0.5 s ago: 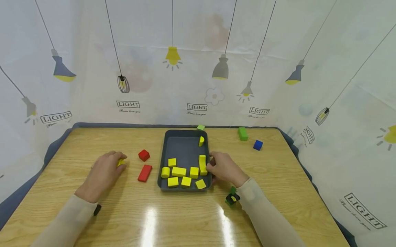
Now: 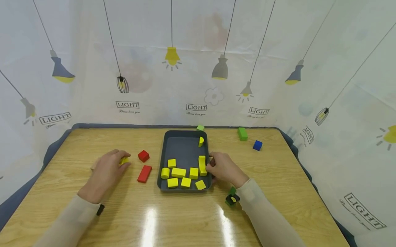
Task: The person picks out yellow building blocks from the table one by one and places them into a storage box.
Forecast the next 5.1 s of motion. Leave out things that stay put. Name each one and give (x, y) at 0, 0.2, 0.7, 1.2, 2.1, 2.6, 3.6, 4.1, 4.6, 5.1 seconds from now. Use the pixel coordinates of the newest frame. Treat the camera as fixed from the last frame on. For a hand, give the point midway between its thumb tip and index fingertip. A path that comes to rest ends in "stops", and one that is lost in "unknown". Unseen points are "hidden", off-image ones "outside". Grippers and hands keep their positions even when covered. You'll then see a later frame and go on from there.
small yellow building block: (124, 161) (127, 160) (135, 157) (145, 155) (161, 154) (171, 154) (183, 159) (186, 161) stops
left hand: (134, 159) (136, 158) (144, 156) (153, 153) (168, 152) (177, 155) (189, 159) (192, 162) stops

